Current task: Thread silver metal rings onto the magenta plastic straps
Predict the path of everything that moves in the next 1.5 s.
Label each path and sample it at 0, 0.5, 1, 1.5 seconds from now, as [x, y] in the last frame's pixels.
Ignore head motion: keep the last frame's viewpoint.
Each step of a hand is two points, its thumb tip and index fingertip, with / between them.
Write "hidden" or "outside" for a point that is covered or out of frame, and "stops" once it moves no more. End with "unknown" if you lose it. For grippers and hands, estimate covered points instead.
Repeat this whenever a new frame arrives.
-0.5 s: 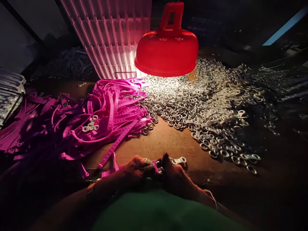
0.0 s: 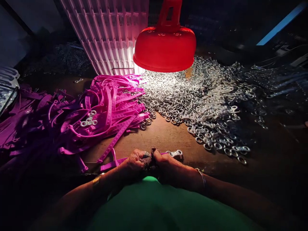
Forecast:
magenta plastic strap: [116, 164] [109, 165] [118, 159] hidden
left hand: [155, 167]/[149, 167] [156, 157]/[150, 155] [155, 156]/[154, 147] [128, 148]/[129, 153]
right hand: [162, 174]/[152, 163] [163, 155]/[162, 152] [109, 124]/[105, 127] [95, 126]/[85, 123]

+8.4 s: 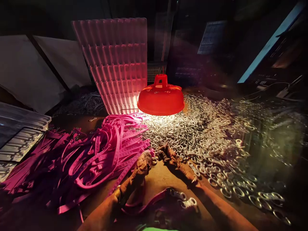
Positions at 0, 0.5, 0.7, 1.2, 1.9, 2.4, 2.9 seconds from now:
magenta plastic strap: hidden [147, 197] [147, 197] [135, 195] [120, 210] [119, 208] [153, 203]
silver metal ring clasp: [159, 153] [160, 159] [161, 162] [157, 162] [164, 212] [156, 200] [171, 192]

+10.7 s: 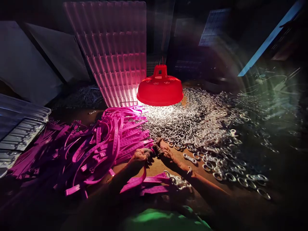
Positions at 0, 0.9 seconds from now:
magenta plastic strap: [143, 176] [126, 176]
left hand: [156, 152]/[154, 157] [162, 187]/[156, 200]

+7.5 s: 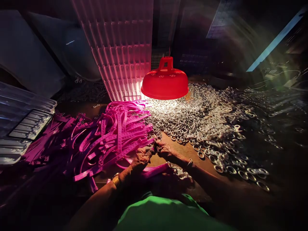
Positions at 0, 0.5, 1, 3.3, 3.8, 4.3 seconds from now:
magenta plastic strap: hidden [144, 163] [126, 170] [144, 173] stops
silver metal ring clasp: [154, 146] [156, 162] [163, 178] [182, 186] stops
right hand: [156, 148]/[155, 149] [156, 171]/[152, 163] [161, 185]/[158, 176] unknown

